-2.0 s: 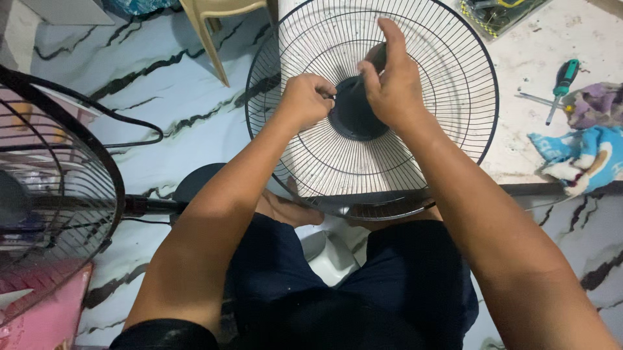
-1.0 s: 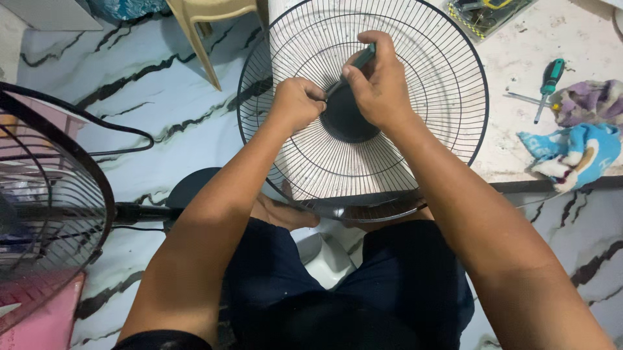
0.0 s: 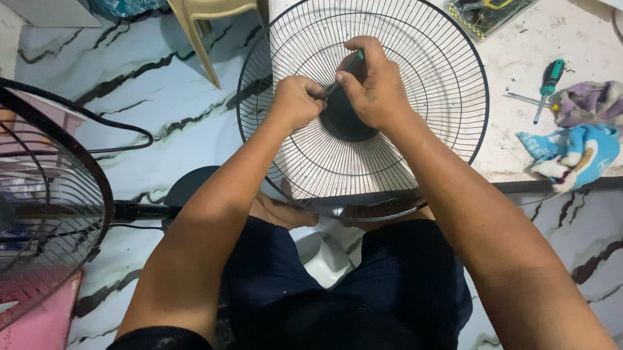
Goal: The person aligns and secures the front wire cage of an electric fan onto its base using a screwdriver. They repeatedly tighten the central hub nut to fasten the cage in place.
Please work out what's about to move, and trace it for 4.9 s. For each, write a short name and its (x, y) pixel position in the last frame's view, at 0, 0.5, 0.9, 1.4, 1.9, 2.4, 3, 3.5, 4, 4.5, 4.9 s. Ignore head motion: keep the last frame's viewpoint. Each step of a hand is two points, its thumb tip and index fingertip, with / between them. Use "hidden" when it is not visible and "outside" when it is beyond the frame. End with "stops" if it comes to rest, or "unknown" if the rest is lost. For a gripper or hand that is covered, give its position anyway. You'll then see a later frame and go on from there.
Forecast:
dark green-handled screwdriver: (348, 70) (342, 67) (343, 66) (339, 65) (329, 64) stops
right hand: (340, 74)/(348, 46) (334, 73)/(345, 39) (335, 71)/(346, 39) (327, 71)/(343, 53) (320, 73)/(321, 40) (317, 72)/(313, 33) (316, 69)/(314, 40) (313, 71)/(309, 28) (318, 67)/(315, 43) (314, 69)/(310, 37) (314, 69)/(328, 55)

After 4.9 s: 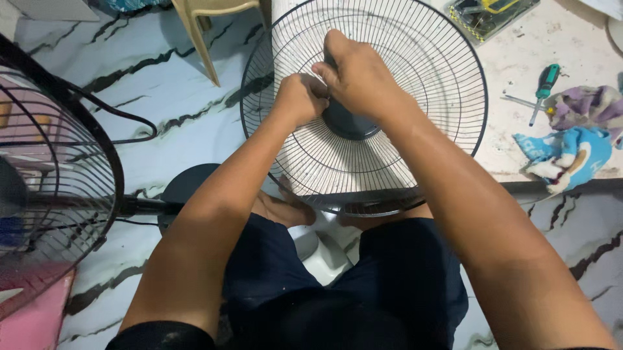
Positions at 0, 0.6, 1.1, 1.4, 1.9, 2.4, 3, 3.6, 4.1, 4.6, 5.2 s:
dark green-handled screwdriver: (330, 60) (334, 65) (344, 65) (349, 65) (359, 65) (385, 94) (384, 101) stops
right hand: (318, 66)/(332, 53) (327, 63)/(328, 49) (334, 62)/(337, 51) (322, 65)/(338, 54) (355, 52)/(369, 53) (403, 75)/(408, 81) (406, 86)/(403, 95) (411, 89)/(407, 94) stops

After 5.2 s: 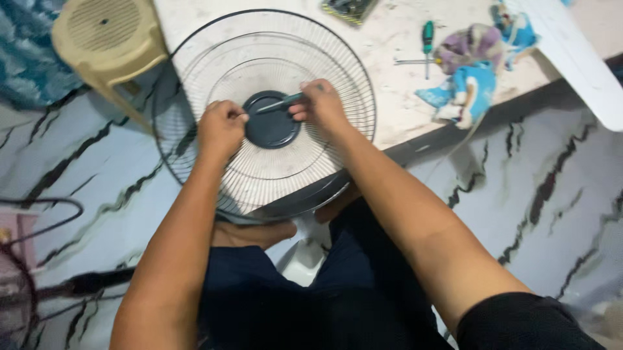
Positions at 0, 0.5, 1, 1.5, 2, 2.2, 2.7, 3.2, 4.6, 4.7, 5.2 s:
dark green-handled screwdriver: (289, 100) (289, 102) (291, 100) (285, 95) (252, 89) (251, 89) (245, 92) (232, 92) (235, 97) hidden hidden
left hand: (244, 117)/(239, 115) (239, 114)/(236, 112) (242, 118)/(242, 116) (241, 122)/(243, 115) (244, 120)/(243, 116) (244, 120)/(243, 116) (243, 120)/(243, 115) (242, 121)/(242, 115) (242, 119)/(243, 110) (243, 117)/(245, 109) (246, 116)/(248, 105)
right hand: (304, 83)/(306, 87) (304, 86)/(306, 88) (307, 85)/(307, 87) (296, 90)/(298, 79) (252, 83)/(257, 71) (252, 83)/(256, 71) (246, 89)/(248, 76) (231, 92)/(221, 70) (222, 92)/(236, 83) (221, 97)/(227, 83) (240, 88)/(238, 79)

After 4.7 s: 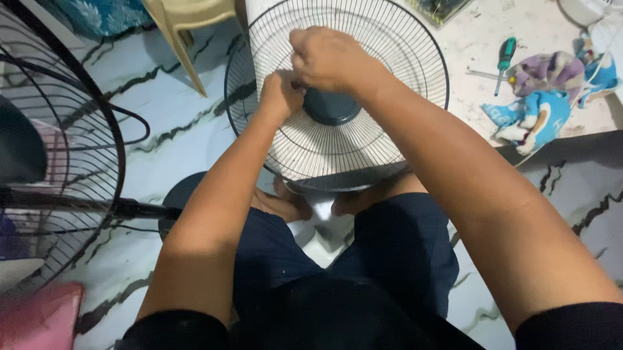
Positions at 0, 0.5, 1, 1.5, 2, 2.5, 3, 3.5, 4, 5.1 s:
right hand: (296, 63)/(307, 50) (316, 59)/(316, 49) (307, 68)/(308, 48) (310, 55)/(304, 42) (305, 61)/(306, 46) (309, 54)/(308, 42) (315, 45)/(315, 35) (302, 53)/(317, 42) (295, 58)/(304, 42) (301, 59)/(309, 38)

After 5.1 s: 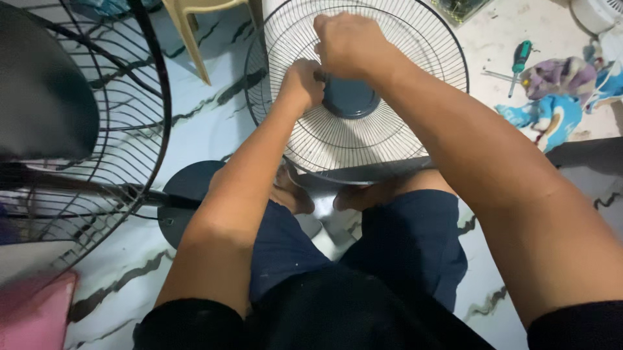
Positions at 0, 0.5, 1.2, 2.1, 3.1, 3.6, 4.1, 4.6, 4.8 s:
right hand: (318, 58)/(328, 38) (324, 55)/(330, 44) (319, 56)/(332, 40) (322, 57)/(326, 45) (306, 50)/(319, 39) (309, 51)/(323, 40) (319, 52)/(335, 37) (321, 53)/(328, 41) (316, 62)/(325, 45)

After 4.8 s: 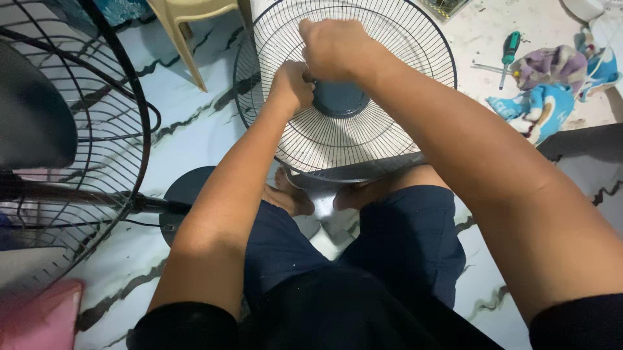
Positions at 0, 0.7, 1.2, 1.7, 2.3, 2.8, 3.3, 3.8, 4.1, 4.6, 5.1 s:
dark green-handled screwdriver: hidden hidden hidden (335, 57) (364, 97) (361, 97) (366, 95) (436, 82) (482, 77) (501, 79) (498, 77)
left hand: (308, 87)/(311, 81) (309, 85)/(309, 84) (310, 85)/(313, 79) (313, 85)/(314, 78) (300, 80)/(308, 79) (311, 89)/(310, 82) (323, 97)/(325, 80) (422, 85)/(424, 72) (469, 70)/(469, 62) (470, 61)/(470, 61) (474, 56)/(476, 55)
right hand: (307, 58)/(315, 40) (309, 64)/(307, 43) (313, 57)/(317, 37) (345, 35)/(349, 27) (373, 100)/(378, 93) (366, 109)/(370, 99) (372, 102)/(374, 94) (434, 87)/(431, 82) (481, 84)/(480, 79) (495, 88)/(495, 83) (491, 87)/(490, 80)

